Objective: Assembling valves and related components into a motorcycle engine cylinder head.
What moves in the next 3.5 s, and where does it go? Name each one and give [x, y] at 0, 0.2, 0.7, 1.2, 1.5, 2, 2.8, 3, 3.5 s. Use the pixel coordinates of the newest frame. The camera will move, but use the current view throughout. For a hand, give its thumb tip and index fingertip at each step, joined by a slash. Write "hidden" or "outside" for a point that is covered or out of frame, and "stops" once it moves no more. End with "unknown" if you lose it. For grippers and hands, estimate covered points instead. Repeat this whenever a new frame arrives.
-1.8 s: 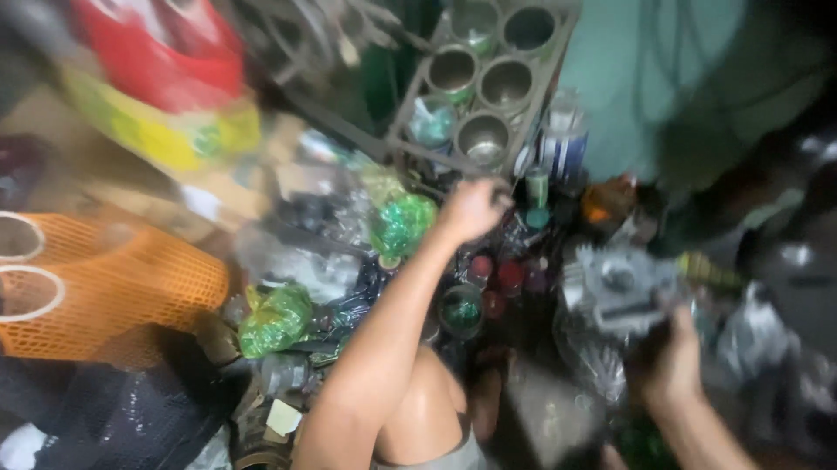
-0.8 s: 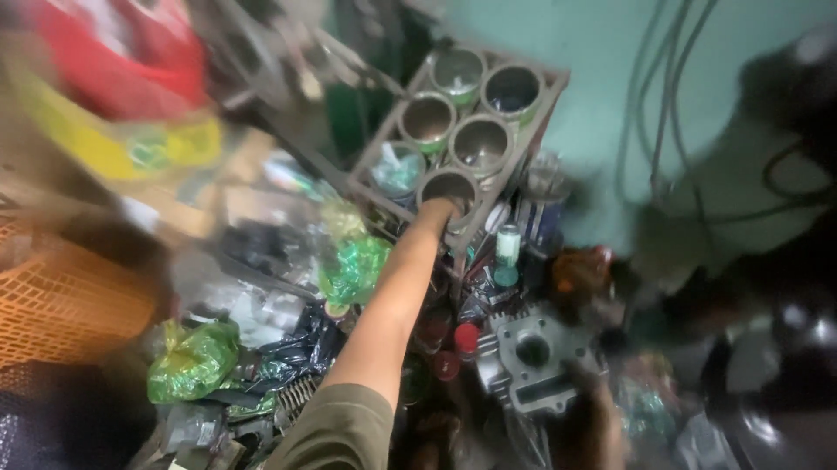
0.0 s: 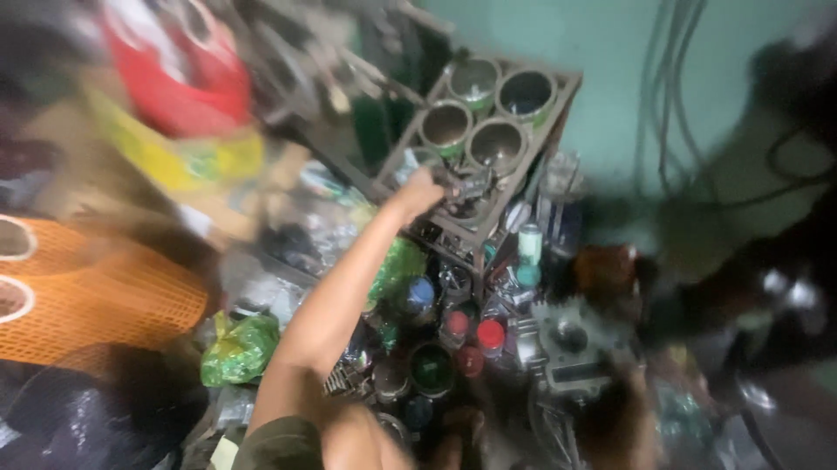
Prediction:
silver cylinder head: [570, 347] [570, 353] [567, 355] [567, 367] [563, 370] [579, 382] [567, 382] [569, 385] [560, 387]
small metal tool with stem: [471, 185] [466, 193] [455, 242] [457, 295] [463, 323] [484, 369] [517, 385] [521, 386] [540, 400]
left hand: [460, 193]/[461, 177] [455, 204]/[454, 192] [464, 249]/[478, 236] [468, 311]/[476, 281] [485, 326]/[480, 339] [495, 387]/[514, 370] [511, 400]/[519, 394] [512, 389]/[517, 384] [532, 403]/[532, 400]
right hand: [617, 358]/[597, 343] [615, 360]/[598, 345] [612, 365]/[586, 354] [600, 374]/[583, 353] [602, 383]/[588, 362] [600, 405]/[630, 364] [570, 412]/[621, 365] [568, 409]/[611, 360] [552, 405]/[597, 360]

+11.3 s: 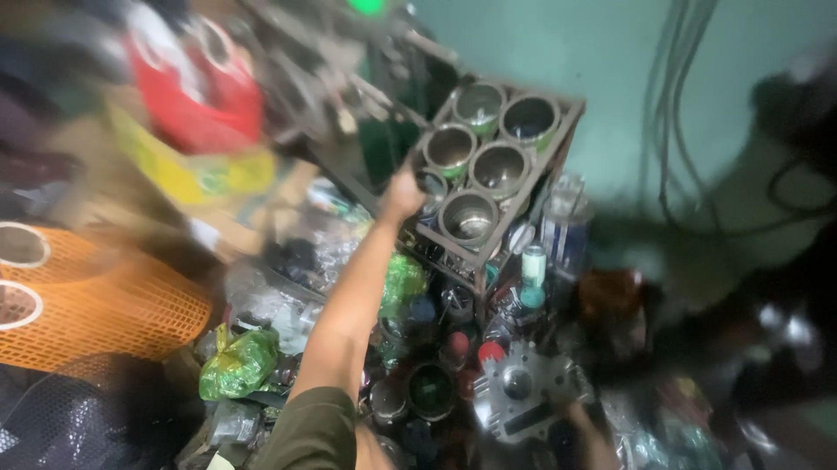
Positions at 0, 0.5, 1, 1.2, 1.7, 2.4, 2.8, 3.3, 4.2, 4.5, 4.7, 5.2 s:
silver cylinder head: [526, 394] [530, 379] [542, 448] outside [482, 435] outside stops
green plastic piece: [429, 187] [396, 189] [570, 449] outside outside outside outside outside outside outside outside outside
left hand: [436, 188]/[413, 144] [395, 189]/[390, 173] outside/[591, 448] outside outside outside/[549, 440] outside outside outside outside outside outside/[572, 456]
right hand: [571, 392]/[564, 398] [569, 374]/[551, 364] outside outside [491, 447]/[502, 451] outside/[575, 462] outside outside outside outside outside outside/[568, 469]

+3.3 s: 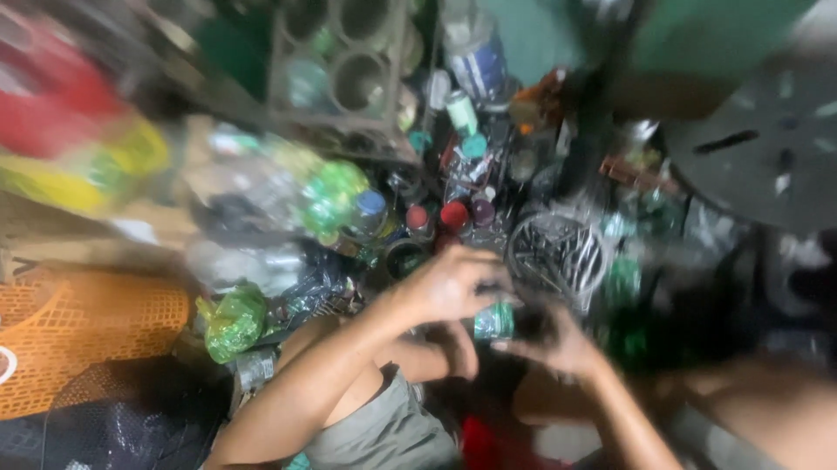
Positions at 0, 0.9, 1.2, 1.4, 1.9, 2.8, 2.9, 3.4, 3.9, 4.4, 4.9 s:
silver cylinder head: [475, 305] [475, 305] [475, 305] [475, 305] [475, 305] [475, 305] [475, 305] [475, 305] [475, 305] [491, 296] [478, 272]
small metal tool with stem: [526, 313] [523, 312] [528, 315] [529, 312] [531, 296] [506, 319] [507, 318] [519, 310] [555, 270] [561, 264] [519, 310]
green plastic piece: [493, 320] [493, 323] [499, 327] [500, 327] [503, 297] [488, 326] [488, 324] [500, 313] [500, 315] stops
left hand: [511, 300]/[512, 296] [505, 299]/[508, 300] [503, 304]/[520, 306] [501, 309]/[525, 304] [512, 292]/[508, 249] [485, 307]/[475, 311] [487, 308]/[477, 311] [490, 310]/[478, 313] [458, 300]/[451, 291] [487, 286]/[477, 273] [458, 314]/[454, 230]
right hand: [494, 348]/[502, 285] [484, 337]/[492, 283] [493, 337]/[499, 285] [496, 339]/[501, 285] [515, 323]/[522, 266] [478, 338]/[479, 300] [481, 337]/[486, 292] [509, 325]/[505, 303] [555, 279]/[543, 261] [556, 272]/[553, 266] [524, 317]/[514, 304]

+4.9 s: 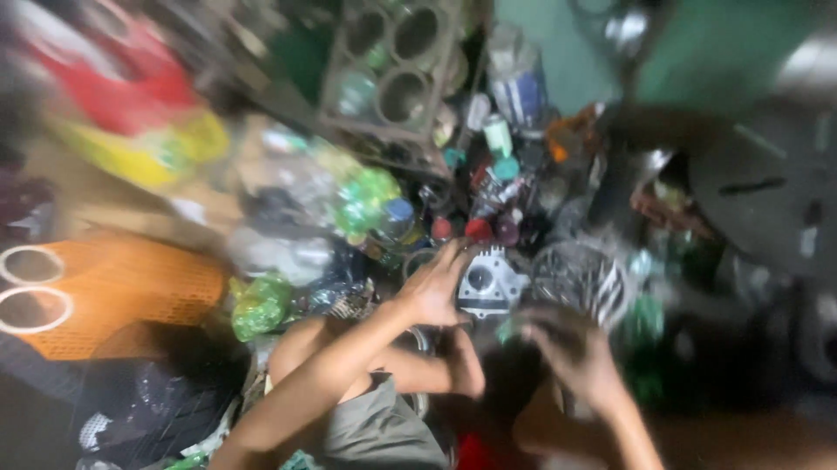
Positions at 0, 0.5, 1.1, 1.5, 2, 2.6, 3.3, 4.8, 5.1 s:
silver cylinder head: [489, 279] [500, 299] [509, 289] [505, 290] [505, 291] [504, 327] [497, 323] [494, 309] [497, 309]
small metal tool with stem: [526, 324] [492, 339] [509, 321] [505, 325] [501, 322] [510, 299] [502, 308] [505, 303] [517, 302]
green plastic piece: [506, 332] [476, 345] [492, 323] [488, 333] [484, 326] [493, 297] [484, 304] [488, 301] [502, 291]
left hand: [468, 324]/[475, 242] [480, 337]/[482, 269] [472, 331]/[495, 277] [477, 336]/[487, 271] [470, 326]/[484, 269] [490, 365]/[498, 285] [492, 364]/[500, 273] [471, 347]/[484, 274] [466, 348]/[487, 281]
right hand: [529, 331]/[521, 317] [495, 340]/[485, 332] [514, 324]/[513, 308] [513, 331]/[509, 313] [508, 328]/[514, 312] [513, 303]/[507, 296] [492, 320]/[500, 311] [497, 333]/[504, 318] [490, 310]/[506, 311]

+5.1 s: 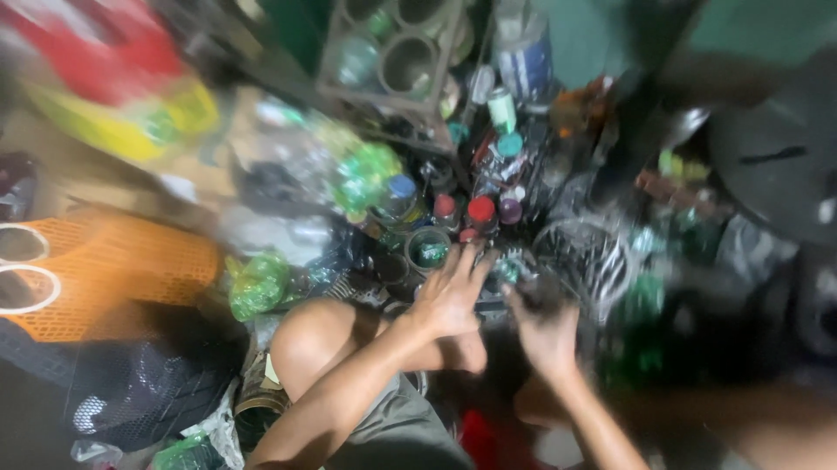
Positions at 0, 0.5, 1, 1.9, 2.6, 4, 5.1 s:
silver cylinder head: [505, 285] [493, 297] [483, 282] [464, 304] [457, 299] [466, 305] [485, 321]
small metal tool with stem: [526, 277] [550, 289] [539, 288] [503, 314] [509, 306] [518, 306] [531, 338]
green plastic piece: [510, 266] [529, 279] [518, 276] hidden hidden hidden hidden
left hand: [473, 324]/[494, 256] [493, 334]/[494, 245] [478, 277]/[458, 237] [460, 290]/[467, 258] [462, 293]/[454, 253] [473, 301]/[461, 258] [491, 305]/[486, 276]
right hand: [499, 285]/[514, 287] [533, 297]/[545, 288] [519, 304]/[532, 293] [509, 337]/[502, 328] [526, 341]/[506, 326] [520, 320]/[509, 321] [536, 341]/[532, 346]

